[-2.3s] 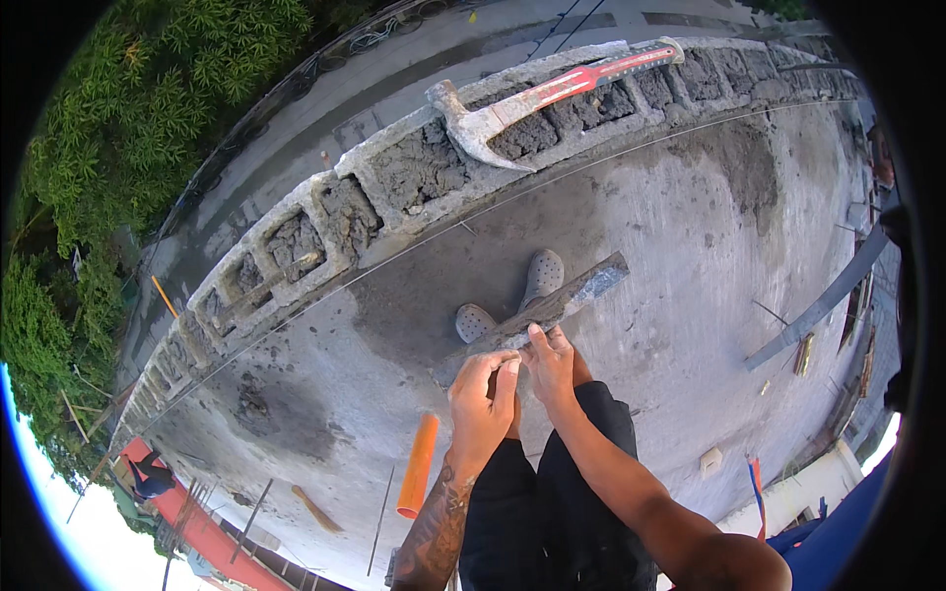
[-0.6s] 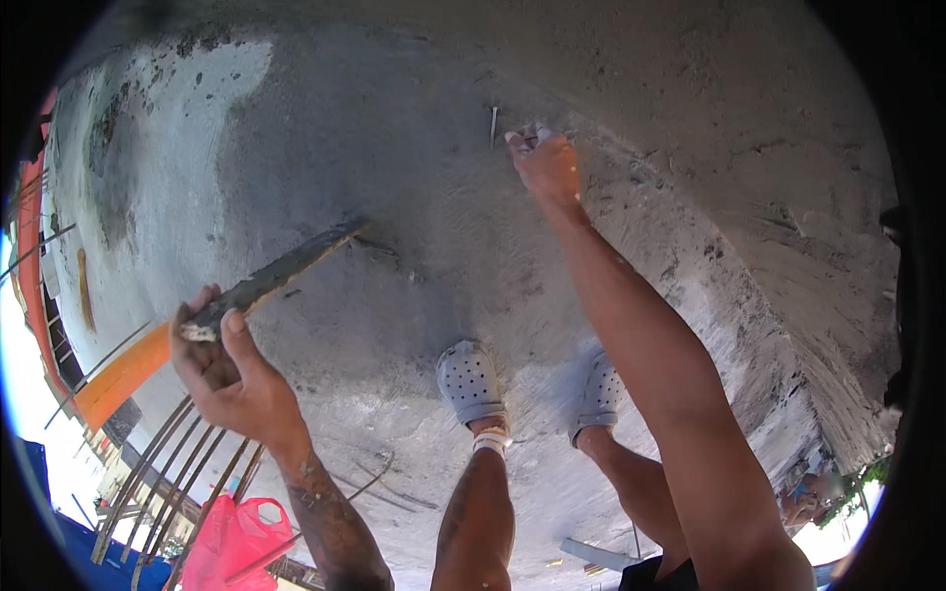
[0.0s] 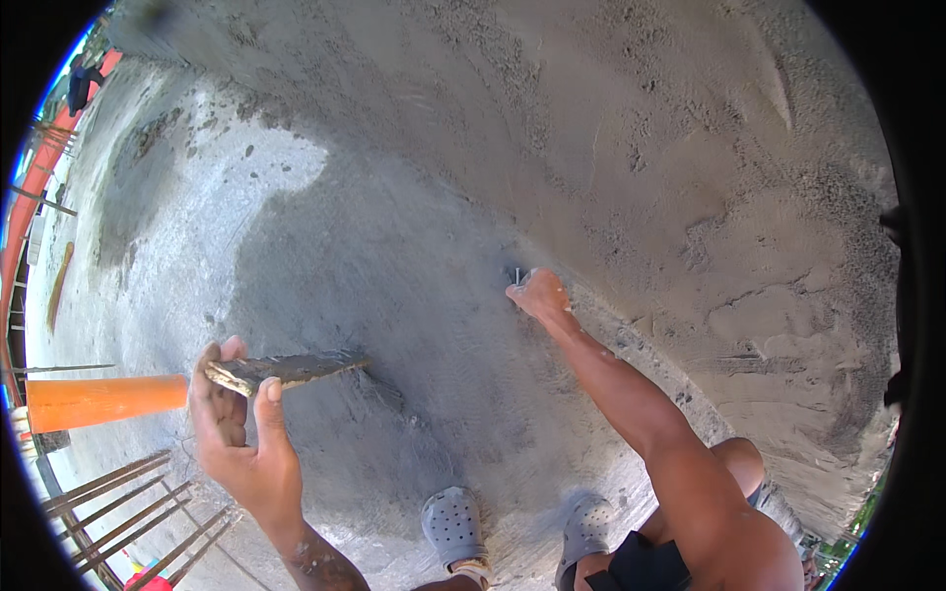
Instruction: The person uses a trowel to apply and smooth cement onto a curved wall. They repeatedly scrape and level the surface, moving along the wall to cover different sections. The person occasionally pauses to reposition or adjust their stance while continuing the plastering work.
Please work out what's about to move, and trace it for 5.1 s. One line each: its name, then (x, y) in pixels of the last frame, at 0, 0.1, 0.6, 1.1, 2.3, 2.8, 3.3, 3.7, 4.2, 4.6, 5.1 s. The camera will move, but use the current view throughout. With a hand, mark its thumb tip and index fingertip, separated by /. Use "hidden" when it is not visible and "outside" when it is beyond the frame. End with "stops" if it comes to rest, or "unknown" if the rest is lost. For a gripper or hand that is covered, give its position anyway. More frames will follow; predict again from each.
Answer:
long flat cement-covered screed board: (293, 368) (293, 370) (277, 389) (248, 355) (704, 413) (655, 384) (435, 127) (451, 134) (460, 136) (508, 164) (573, 191)
small metal nail: (517, 276) (513, 245) hidden hidden hidden hidden hidden hidden hidden hidden hidden
left hand: (259, 388)/(212, 348) (264, 389)/(213, 348) (273, 395)/(221, 355) (277, 355)/(213, 328) (661, 437)/(608, 416) (614, 402)/(600, 363) (438, 123)/(406, 116) (467, 163)/(442, 158) (480, 176)/(468, 153) (527, 210)/(515, 185) (580, 252)/(564, 222)
right hand: (512, 289)/(526, 288) (513, 262)/(524, 257) (511, 251)/(508, 245) (514, 294)/(523, 283) (663, 466)/(659, 455) (655, 403)/(601, 409) (638, 477)/(641, 450) (669, 470)/(673, 448) (680, 462)/(685, 444) (675, 457)/(679, 438) (675, 455)/(678, 437)

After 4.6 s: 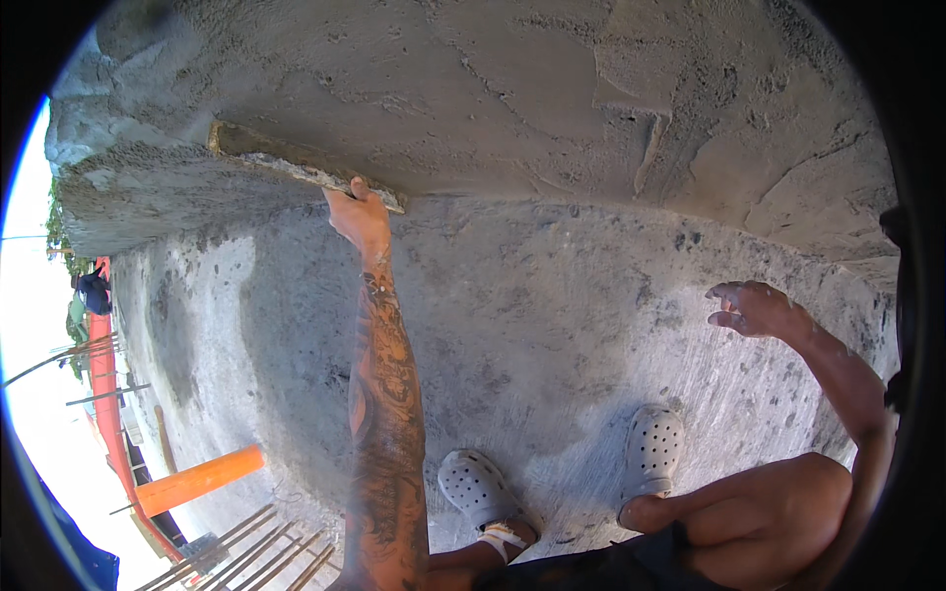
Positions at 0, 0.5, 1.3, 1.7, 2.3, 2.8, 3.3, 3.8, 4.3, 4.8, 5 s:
long flat cement-covered screed board: (310, 167) (359, 142) (415, 126) (531, 104) (321, 148) (375, 137) (451, 130) (628, 122) (189, 155) (114, 151) (132, 139)
left hand: (357, 182)/(333, 173) (416, 178)/(380, 168) (483, 175)/(457, 171) (565, 181)/(539, 175) (372, 172)/(353, 168) (439, 175)/(406, 162) (521, 177)/(489, 163) (633, 191)/(614, 188) (245, 155)/(222, 168) (135, 144)/(131, 155) (169, 136)/(160, 146)
right hand: (715, 324)/(715, 296) (713, 322)/(714, 295) (711, 324)/(710, 295) (714, 323)/(713, 294) (731, 314)/(732, 285) (728, 312)/(728, 283) (721, 313)/(721, 283) (719, 311)/(721, 282) (726, 302)/(728, 269) (729, 295)/(732, 265) (724, 295)/(727, 267)

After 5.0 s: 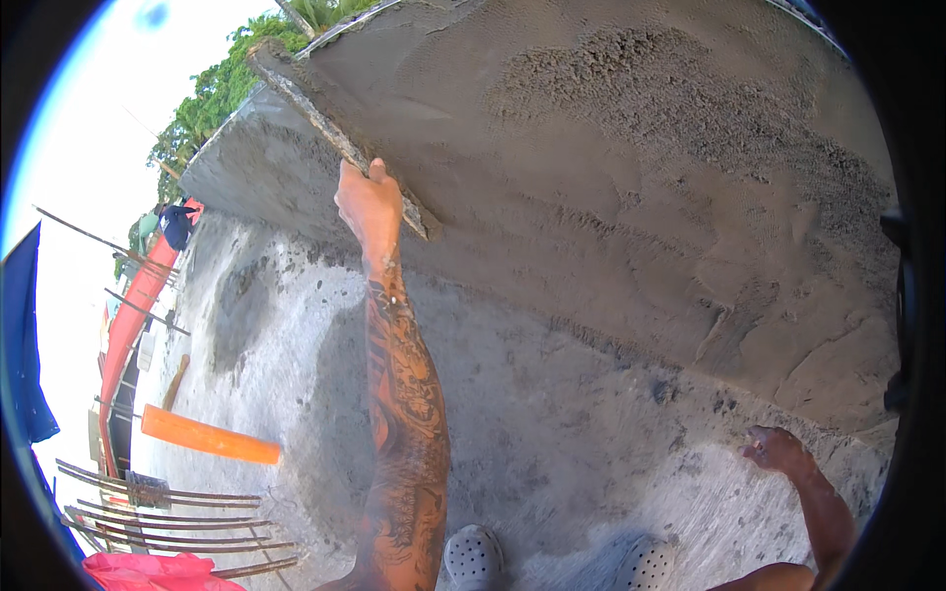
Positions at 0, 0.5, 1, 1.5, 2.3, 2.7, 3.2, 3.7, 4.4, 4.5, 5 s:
long flat cement-covered screed board: (344, 145) (468, 144) (343, 140) (511, 81) (403, 253) (415, 241) (512, 252) (603, 274) (355, 329) (289, 366) (340, 405)
left hand: (378, 166)/(364, 167) (521, 227)/(504, 224) (402, 180)/(389, 184) (552, 191)/(531, 187) (434, 271)/(421, 263) (443, 260)/(429, 254) (545, 293)/(521, 285) (637, 329)/(616, 321) (409, 349)/(398, 341) (346, 372)/(340, 371) (360, 404)/(352, 403)
right hand: (741, 454)/(751, 433) (733, 454)/(744, 433) (741, 454)/(754, 432) (737, 457)/(750, 433) (749, 460)/(760, 438) (756, 465)/(765, 447) (743, 455)/(752, 434) (745, 460)/(755, 439) (745, 455)/(751, 434) (740, 448)/(749, 426) (720, 450)/(728, 423)

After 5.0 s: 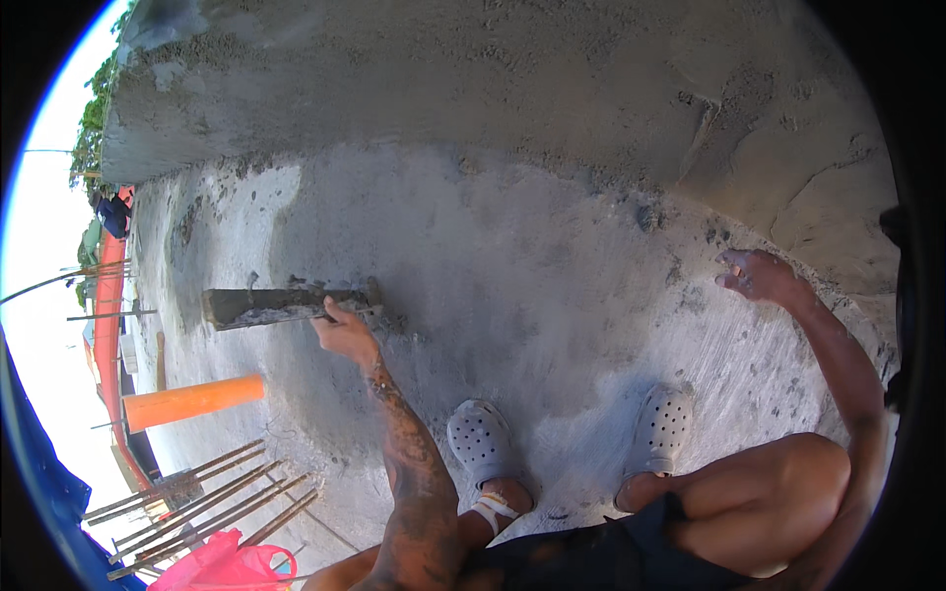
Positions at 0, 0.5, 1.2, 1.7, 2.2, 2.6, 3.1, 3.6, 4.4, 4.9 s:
long flat cement-covered screed board: (293, 306) (298, 287) (693, 116) (603, 65) (821, 268) (897, 308) (887, 308) (884, 312) (871, 294) (851, 265)
left hand: (312, 296)/(306, 299) (315, 286)/(307, 297) (668, 306)/(660, 282) (557, 250)/(562, 252) (511, 177)/(542, 175) (466, 220)/(473, 211) (418, 211)/(420, 211) (426, 211)/(421, 216) (435, 199)/(435, 206) (435, 201)/(429, 214)
right hand: (723, 286)/(726, 257) (725, 289)/(728, 261) (798, 228)/(699, 197) (625, 168)/(569, 193) (752, 267)/(752, 257) (888, 306)/(887, 317) (870, 311)/(875, 320) (863, 308)/(867, 314) (840, 285)/(843, 294) (815, 260)/(819, 268)

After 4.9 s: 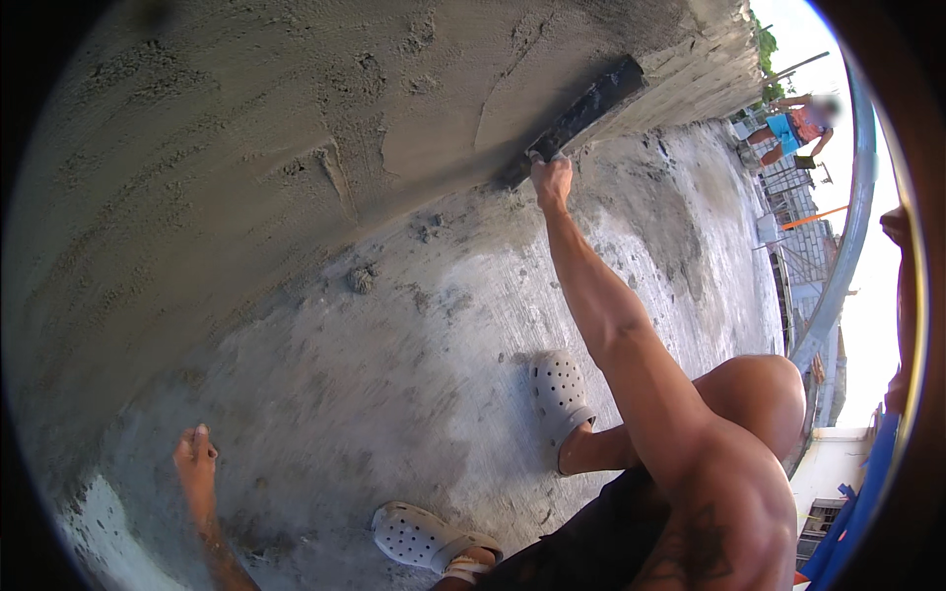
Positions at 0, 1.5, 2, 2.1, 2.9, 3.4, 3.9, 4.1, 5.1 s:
long flat cement-covered screed board: (571, 124) (462, 132) (393, 143) (379, 138) (536, 138) (470, 149) (372, 256) (379, 245) (328, 236)
left hand: (201, 427)/(208, 439) (200, 441)/(206, 449) (200, 442)/(205, 448) (200, 442)/(205, 448) (201, 446)/(204, 449) (204, 453)/(206, 456) (205, 464)/(205, 465) (205, 465)/(204, 466) (212, 472)/(209, 471)
right hand: (533, 153)/(541, 154) (416, 199)/(423, 199) (370, 225)/(374, 222) (359, 228)/(365, 230) (484, 175)/(495, 175) (414, 192)/(426, 196) (323, 273)/(326, 275) (352, 256)/(347, 262) (293, 234)/(287, 244)

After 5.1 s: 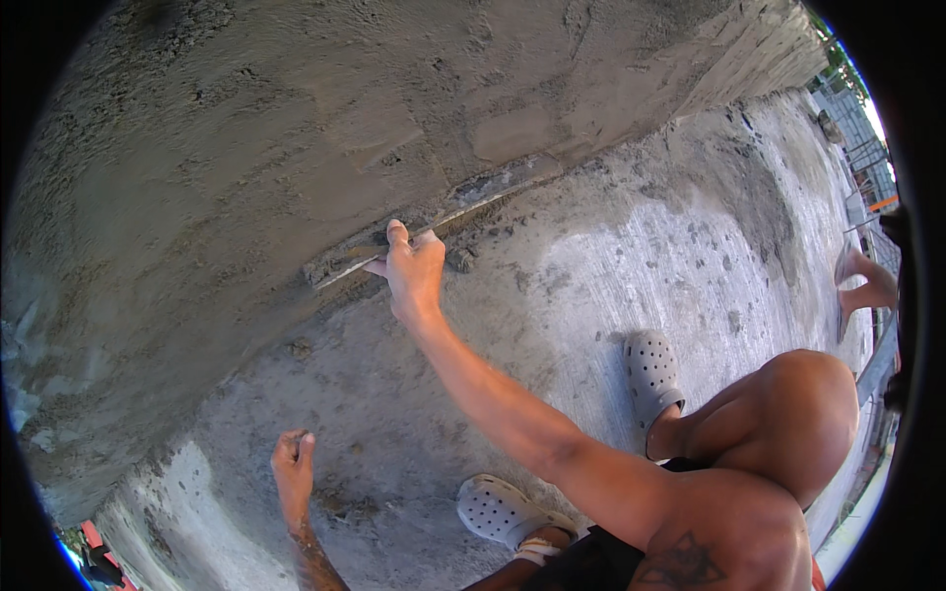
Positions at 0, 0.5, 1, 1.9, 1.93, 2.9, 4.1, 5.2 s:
long flat cement-covered screed board: (429, 220) (363, 199) (492, 216) (455, 210) (451, 211) (500, 104) (387, 113) (229, 574)
left hand: (309, 437)/(306, 436) (308, 435)/(306, 434) (321, 425)/(313, 423) (316, 444)/(312, 442) (316, 444)/(312, 443) (327, 418)/(322, 417) (339, 416)/(329, 414) outside/(166, 581)
right hand: (395, 220)/(389, 229) (300, 237)/(309, 252) (471, 226)/(468, 230) (421, 231)/(425, 229) (413, 234)/(417, 231) (471, 137)/(487, 146) (357, 206)/(364, 187) (305, 501)/(284, 478)

